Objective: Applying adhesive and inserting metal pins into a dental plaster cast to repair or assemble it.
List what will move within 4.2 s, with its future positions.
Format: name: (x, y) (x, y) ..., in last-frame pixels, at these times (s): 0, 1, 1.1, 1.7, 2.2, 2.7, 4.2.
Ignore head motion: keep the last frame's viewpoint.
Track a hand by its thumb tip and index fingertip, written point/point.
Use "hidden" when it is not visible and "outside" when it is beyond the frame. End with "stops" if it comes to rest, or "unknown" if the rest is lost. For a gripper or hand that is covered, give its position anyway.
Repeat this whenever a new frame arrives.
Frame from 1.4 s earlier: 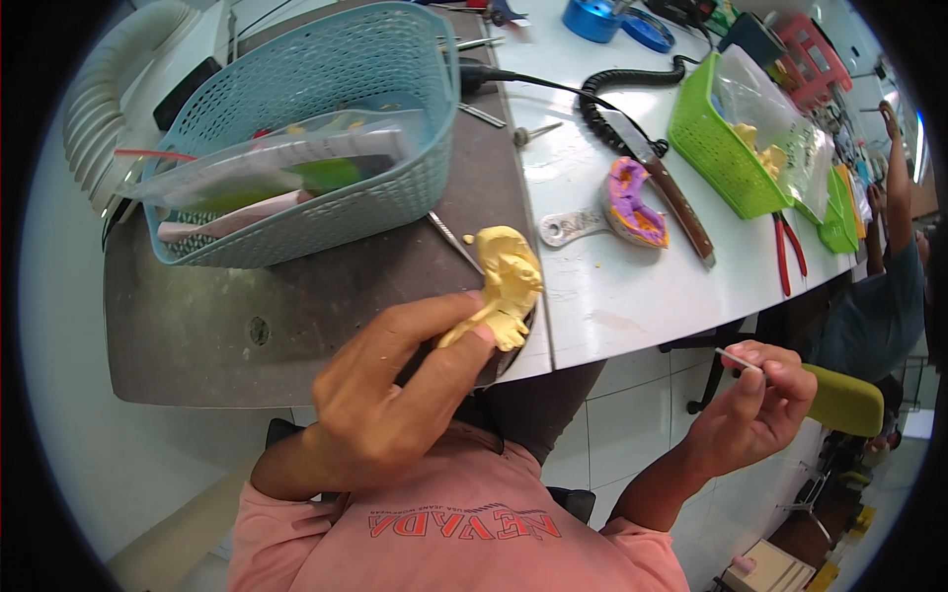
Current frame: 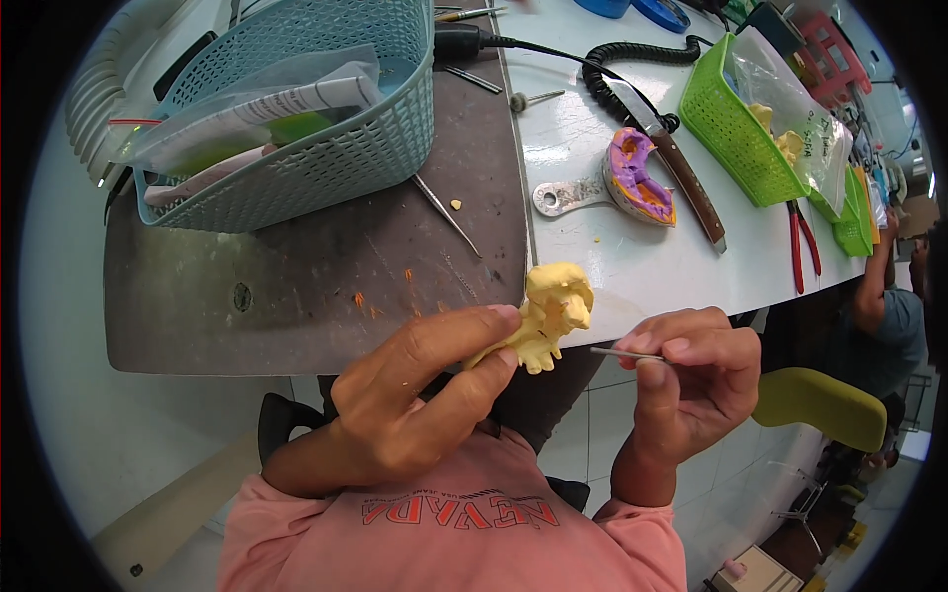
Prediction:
yellow dental plaster cast: (545, 317) (551, 321) (553, 320) (554, 313) (552, 311) (532, 310) (526, 382)
thin metal dental tool: (627, 354) (596, 354) (599, 358) (589, 358) (586, 355) (788, 333) (675, 441)
left hand: (496, 362)/(495, 346) (503, 366)/(500, 353) (499, 360)/(509, 360) (502, 372)/(523, 359) (505, 373)/(528, 356) (505, 377)/(505, 368) (445, 395)/(498, 295)
right hand: (628, 356)/(673, 343) (597, 358)/(642, 345) (595, 357)/(636, 345) (583, 357)/(625, 360) (584, 355)/(616, 359) (802, 346)/(820, 352) (676, 465)/(746, 444)

